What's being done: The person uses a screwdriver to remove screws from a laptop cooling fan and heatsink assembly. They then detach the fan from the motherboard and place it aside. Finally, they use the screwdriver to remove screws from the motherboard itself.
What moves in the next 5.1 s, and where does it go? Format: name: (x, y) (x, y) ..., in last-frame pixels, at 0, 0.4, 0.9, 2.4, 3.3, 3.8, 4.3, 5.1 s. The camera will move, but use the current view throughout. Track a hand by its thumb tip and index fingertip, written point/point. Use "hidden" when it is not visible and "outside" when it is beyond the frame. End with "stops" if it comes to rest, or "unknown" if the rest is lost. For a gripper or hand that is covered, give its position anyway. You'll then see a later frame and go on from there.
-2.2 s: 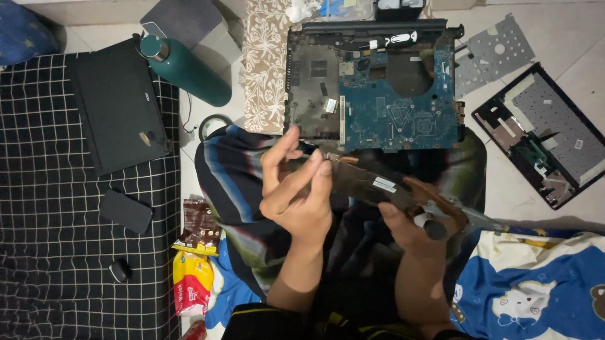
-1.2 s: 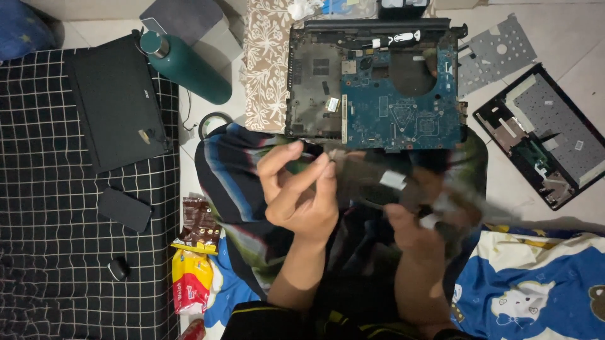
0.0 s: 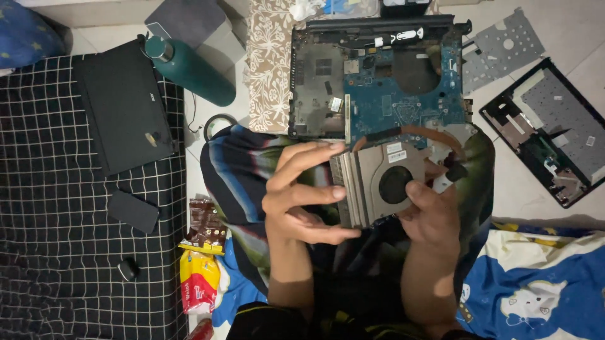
laptop cooling fan with copper heatsink: (386, 183) (390, 182) (392, 182) (384, 158) (384, 197) (358, 184) (334, 167) (354, 165)
screwdriver with yellow label: (444, 181) (446, 181) (446, 178) (437, 183) (459, 255) (412, 236) (452, 203) (403, 214)
left hand: (358, 235)/(341, 195) (360, 231)/(357, 224) (367, 237)/(351, 183) (342, 168)/(333, 159) (335, 175)/(336, 172) (320, 207)/(366, 139) (326, 174)/(327, 136) (351, 172)/(354, 133)
right hand: (411, 182)/(413, 146) (413, 181)/(409, 156) (415, 179)/(409, 148) (400, 165)/(408, 176) (398, 202)/(404, 178) (386, 186)/(400, 177) (515, 211)/(460, 175) (408, 221)/(401, 202)

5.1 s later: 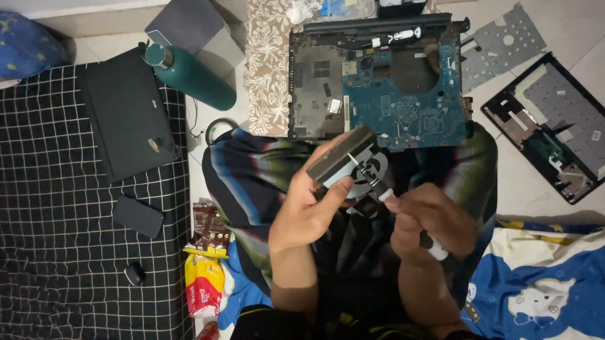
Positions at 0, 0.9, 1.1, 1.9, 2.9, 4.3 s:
laptop cooling fan with copper heatsink: (352, 168) (356, 165) (353, 160) (340, 145) (370, 182) (358, 188)
screwdriver with yellow label: (405, 215) (415, 223) (415, 224) (459, 216) (438, 169) (412, 179)
left hand: (349, 175)/(351, 136) (343, 171)/(367, 142) (332, 172)/(368, 145) (335, 169)/(366, 153) (333, 160)/(325, 142) (334, 152)/(346, 152)
right hand: (410, 222)/(402, 203) (417, 236)/(403, 215) (418, 236)/(402, 216) (473, 169)/(493, 211) (405, 178)/(434, 151) (377, 186)/(398, 170)

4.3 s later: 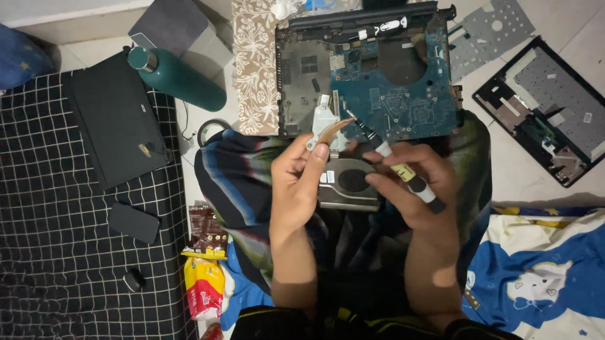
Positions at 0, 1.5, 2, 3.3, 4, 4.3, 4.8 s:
laptop cooling fan with copper heatsink: (348, 182) (324, 140) (327, 149) (319, 145) (276, 138) (279, 135) (289, 134)
screwdriver with yellow label: (402, 171) (397, 192) (406, 189) (393, 196) (381, 187) (396, 188) (398, 185)
left hand: (321, 147)/(334, 147) (319, 152)/(323, 136) (322, 156)/(329, 144) (319, 160)/(321, 142) (313, 178)/(301, 183) (316, 196)/(319, 199) (309, 202)/(322, 201)
right hand: (367, 179)/(387, 163) (377, 184)/(371, 178) (381, 185)/(379, 186) (386, 215)/(377, 191) (375, 194)/(398, 185) (409, 198)/(409, 181) (394, 198)/(415, 168)

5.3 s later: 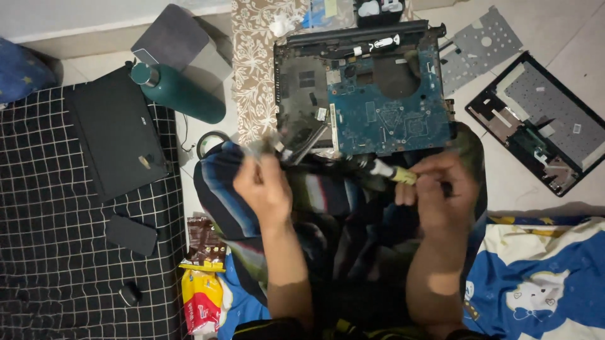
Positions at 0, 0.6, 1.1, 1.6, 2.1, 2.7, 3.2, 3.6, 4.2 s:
laptop cooling fan with copper heatsink: (295, 146) (303, 137) (307, 119) stops
screwdriver with yellow label: (399, 175) (461, 119) (471, 109) (457, 108) (463, 113) (455, 109) (468, 111) (463, 118) (439, 109)
black and white screwdriver: (371, 46) (371, 46) (371, 46) (371, 42) (373, 45) (352, 32) (272, 22) (275, 25) hidden
blue laptop motherboard: (389, 110) (389, 110) (389, 110) (389, 110) (389, 110) (389, 110) (387, 107) (389, 107) (333, 93)
left hand: (268, 157)/(281, 174) (277, 128)/(263, 114) (282, 97)/(291, 85) (348, 53)/(352, 44) (338, 30)/(342, 34) (336, 37)/(328, 42) (260, 44)/(259, 46) (267, 53)/(266, 41) (320, 151)/(322, 127)
right hand: (422, 173)/(415, 171) (471, 125)/(465, 113) (439, 131)/(447, 114) (451, 125)/(440, 114) (455, 125)/(445, 116) (449, 126)/(439, 115) (446, 130)/(455, 116) (448, 130)/(460, 123) (420, 141)/(440, 139)

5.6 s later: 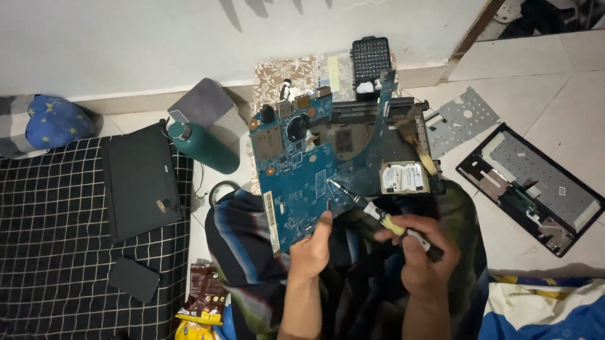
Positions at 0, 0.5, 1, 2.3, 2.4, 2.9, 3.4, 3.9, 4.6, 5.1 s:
screwdriver with yellow label: (389, 223) (393, 224) (389, 224) (381, 215) (385, 213) (385, 208) (387, 207) (384, 210) (387, 212) (384, 217)
left hand: (326, 215)/(324, 219) (326, 218)/(328, 221) (322, 223)/(317, 222) (314, 213)/(318, 183) (315, 213)/(319, 183) (314, 211)/(319, 188) (311, 212)/(322, 192) (310, 210)/(321, 190) (315, 214)/(323, 190) (309, 214)/(319, 193)
right hand: (406, 234)/(394, 221) (410, 235)/(398, 225) (400, 235)/(401, 223) (392, 228)/(400, 219) (401, 219)/(400, 215) (395, 216)/(401, 206) (393, 214)/(400, 200) (384, 221)/(403, 203) (395, 219)/(413, 204) (386, 228)/(408, 210)

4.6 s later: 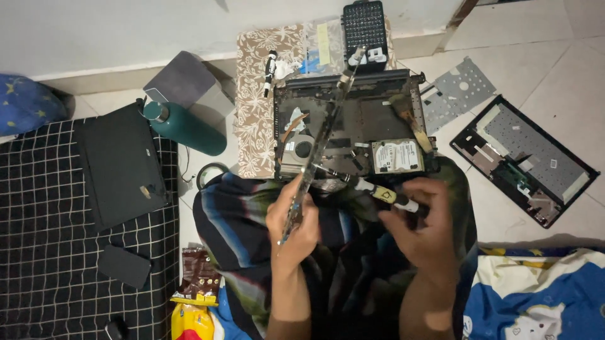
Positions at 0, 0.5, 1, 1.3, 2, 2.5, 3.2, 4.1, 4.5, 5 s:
screwdriver with yellow label: (381, 194) (378, 199) (373, 198) (375, 201) (375, 198) (376, 199) (396, 210) (377, 203) (377, 205) (392, 213)
blue laptop motherboard: (317, 153) (312, 153) (307, 154) (309, 154) (308, 152) (305, 154) (290, 156) (282, 165) (284, 164) (291, 166)
left hand: (305, 199)/(313, 173) (299, 198)/(309, 176) (295, 199)/(304, 178) (297, 201)/(305, 178) (296, 201)/(302, 176) (296, 199)/(302, 189) (293, 220)/(281, 200) (291, 223)/(288, 208) (289, 238)/(288, 221) (273, 230)/(279, 202)
right hand: (389, 201)/(408, 185) (380, 211)/(403, 192) (385, 204)/(395, 197) (375, 214)/(404, 196) (391, 205)/(400, 198) (399, 207)/(394, 199) (419, 218)/(415, 212) (387, 213)/(393, 207) (386, 214)/(394, 204) (400, 218)/(410, 211)

